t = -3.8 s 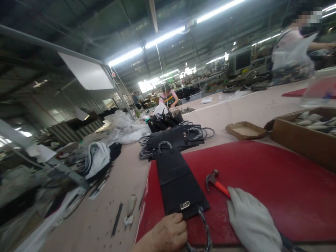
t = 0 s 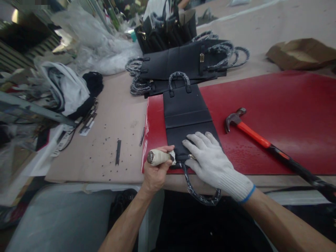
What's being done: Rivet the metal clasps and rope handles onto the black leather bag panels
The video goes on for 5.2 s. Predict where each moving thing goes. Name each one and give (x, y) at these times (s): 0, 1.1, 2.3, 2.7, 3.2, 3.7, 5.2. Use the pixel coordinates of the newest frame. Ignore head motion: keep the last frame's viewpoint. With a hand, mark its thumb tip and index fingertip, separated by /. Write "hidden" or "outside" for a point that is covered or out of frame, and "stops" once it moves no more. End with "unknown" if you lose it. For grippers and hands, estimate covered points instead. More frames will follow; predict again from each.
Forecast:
claw hammer with orange and black handle: (267, 145) (267, 145) (267, 145) (267, 145) (268, 149) (315, 196) (283, 145)
punch tool wrapped in white tape: (160, 157) (164, 165) (166, 156) (171, 155) (171, 154) (174, 155) (176, 154)
left hand: (172, 159)/(167, 152) (174, 164)/(169, 157) (174, 159)/(174, 153) (176, 158)/(177, 151) (177, 159)/(178, 154) (177, 158)/(177, 156) (180, 158)/(179, 153)
right hand: (189, 157)/(184, 143) (189, 157)/(184, 143) (189, 156)/(184, 142) (204, 153)/(198, 141) (288, 174)/(283, 160) (308, 207)/(275, 186) (227, 153)/(226, 139)

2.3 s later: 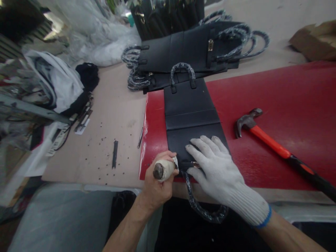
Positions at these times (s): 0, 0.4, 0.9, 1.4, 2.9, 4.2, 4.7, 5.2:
claw hammer with orange and black handle: (284, 154) (284, 154) (287, 159) outside (311, 159) stops
punch tool wrapped in white tape: (165, 169) (171, 164) (173, 160) (177, 160) (181, 159) (176, 161) (201, 159) (209, 170)
left hand: (176, 168)/(176, 163) (178, 168)/(179, 160) (179, 169)/(180, 164) (179, 168)/(178, 166) (182, 168)/(181, 163) (190, 166)/(187, 158) (215, 165)/(211, 157) (224, 174)/(218, 166)
right hand: (193, 164)/(187, 148) (211, 163)/(204, 148) (313, 191)/(305, 173) outside/(310, 223) (238, 163)/(237, 146) (230, 175)/(223, 157) (243, 179)/(235, 176) (242, 178)/(237, 178)

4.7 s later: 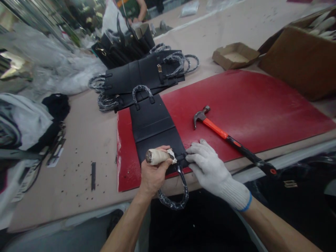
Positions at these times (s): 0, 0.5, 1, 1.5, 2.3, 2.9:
punch tool wrapped in white tape: (160, 156) (165, 163) (166, 165) (166, 164) (170, 154) (173, 150)
left hand: (170, 158)/(167, 153) (176, 162)/(172, 157) (176, 163)/(172, 159) (176, 162)/(173, 158) (178, 159)/(178, 152) (179, 157)/(179, 155)
right hand: (193, 163)/(187, 162) (192, 162)/(188, 163) (192, 162)/(188, 162) (192, 161)/(187, 162) (195, 164)/(190, 164) (228, 140)/(230, 132)

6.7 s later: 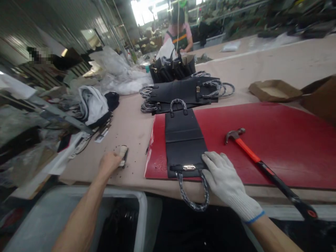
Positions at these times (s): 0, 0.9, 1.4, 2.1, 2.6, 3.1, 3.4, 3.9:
flat dark metal chisel: (125, 158) (128, 153) (139, 157) (135, 163) stops
left hand: (120, 157)/(120, 159) (131, 154)/(127, 155) (136, 161)/(136, 160) (179, 171)/(181, 172) (175, 173)/(179, 175) (172, 175)/(180, 178) (173, 174)/(179, 177) (177, 175)/(185, 176)
right hand: (207, 168)/(204, 157) (207, 168)/(203, 156) (207, 167)/(203, 157) (203, 168)/(201, 169) (197, 169)/(200, 167) (200, 170)/(199, 172) (210, 177)/(201, 178) (200, 174)/(195, 161)

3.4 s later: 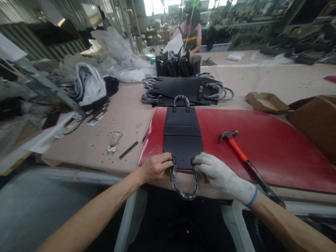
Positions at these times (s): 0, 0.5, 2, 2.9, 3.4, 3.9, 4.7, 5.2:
flat dark metal chisel: (129, 150) (129, 150) (147, 146) (174, 155) (175, 155) (176, 157) (181, 155) (179, 152)
left hand: (168, 164)/(174, 167) (172, 165)/(178, 166) (149, 146)/(145, 143) (178, 157)/(178, 154) (180, 158)/(180, 155) (179, 159)/(180, 157) (182, 158)/(186, 157) (182, 157)/(185, 156)
right hand: (202, 169)/(194, 170) (193, 167)/(190, 154) (191, 169)/(188, 154) (192, 169)/(189, 154) (192, 169)/(189, 154) (192, 169)/(189, 154) (220, 159)/(220, 150) (249, 168)/(250, 162)

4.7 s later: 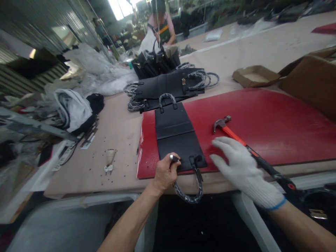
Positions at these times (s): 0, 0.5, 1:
right hand: (214, 153)/(213, 142) (248, 153)/(249, 146) (241, 148)/(238, 147)

